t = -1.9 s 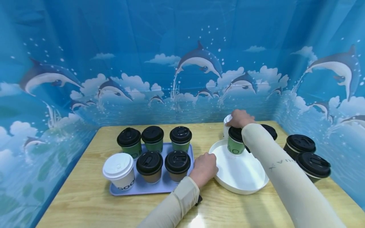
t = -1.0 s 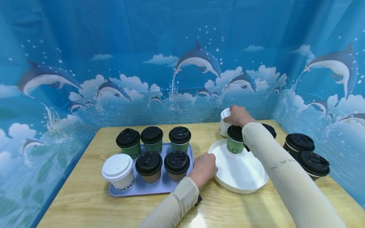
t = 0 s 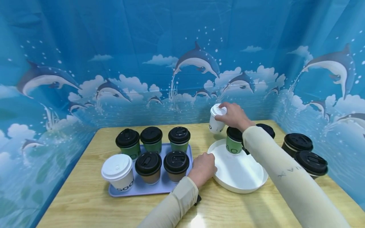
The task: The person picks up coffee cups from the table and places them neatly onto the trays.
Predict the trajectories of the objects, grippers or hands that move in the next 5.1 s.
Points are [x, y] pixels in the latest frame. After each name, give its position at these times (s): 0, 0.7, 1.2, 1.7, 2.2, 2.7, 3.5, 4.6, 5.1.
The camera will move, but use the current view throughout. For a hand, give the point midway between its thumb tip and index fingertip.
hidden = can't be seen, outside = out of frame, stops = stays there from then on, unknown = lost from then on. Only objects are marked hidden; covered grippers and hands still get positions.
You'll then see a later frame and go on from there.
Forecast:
white cup with white lid: [217, 119] [215, 122] [215, 125] [215, 127] [216, 131] [216, 134] [218, 139] [220, 145] [219, 147]
right hand: [217, 112] [214, 116] [214, 118] [214, 120] [216, 124] [216, 128] [217, 134] [220, 140] [218, 142]

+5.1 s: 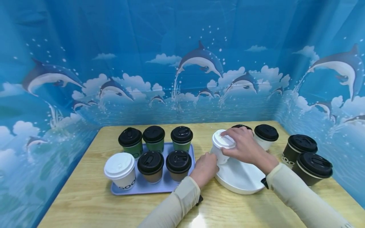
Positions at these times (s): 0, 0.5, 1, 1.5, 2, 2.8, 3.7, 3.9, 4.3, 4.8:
right hand: [221, 142] [219, 144] [218, 143] [227, 130] [263, 121] [259, 127] [262, 121] [262, 121] [263, 121] [262, 124]

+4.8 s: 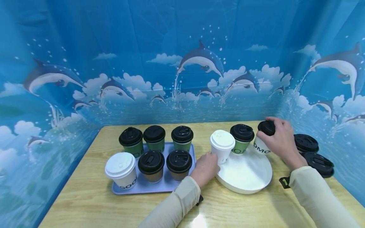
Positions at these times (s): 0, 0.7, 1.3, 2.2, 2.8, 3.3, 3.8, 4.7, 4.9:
white cup with black lid: [265, 138] [263, 142] [262, 144] [261, 148] [260, 152] stops
right hand: [263, 124] [261, 128] [260, 130] [259, 134] [258, 140] stops

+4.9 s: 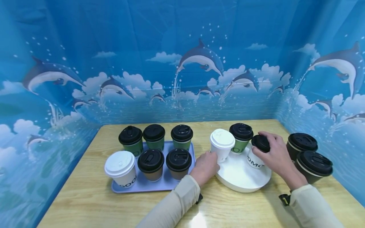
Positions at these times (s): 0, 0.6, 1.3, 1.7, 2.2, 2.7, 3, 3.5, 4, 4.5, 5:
black cup with black lid: [312, 167] [312, 167] [312, 167] [305, 170] [305, 169] [301, 162] [298, 160] [293, 161] [286, 162] [283, 162] [277, 162]
left hand: [215, 165] [215, 166] [219, 172] [222, 175] [224, 177] stops
right hand: [256, 139] [257, 140] [310, 152] [312, 158] [307, 154] [303, 147] [299, 146] [294, 145] [287, 146] [282, 147] [276, 148]

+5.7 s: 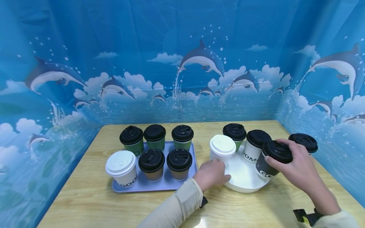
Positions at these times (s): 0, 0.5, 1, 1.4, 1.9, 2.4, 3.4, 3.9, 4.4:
black cup with black lid: [271, 160] [268, 161] [263, 165] [262, 167] [263, 165] [263, 166] [262, 165] [263, 166] [265, 160]
right hand: [271, 148] [268, 149] [263, 155] [263, 157] [265, 156] [264, 155] [264, 155] [267, 153] [299, 141]

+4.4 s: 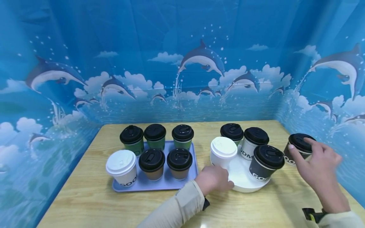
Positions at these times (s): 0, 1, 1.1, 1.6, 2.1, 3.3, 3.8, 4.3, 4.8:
black cup with black lid: [297, 148] [297, 148] [297, 148] [296, 151] [299, 158] [311, 169] [309, 174] [304, 179] [293, 181]
right hand: [299, 141] [299, 143] [297, 143] [298, 145] [304, 148] [317, 156] [312, 162] [304, 167] [293, 168]

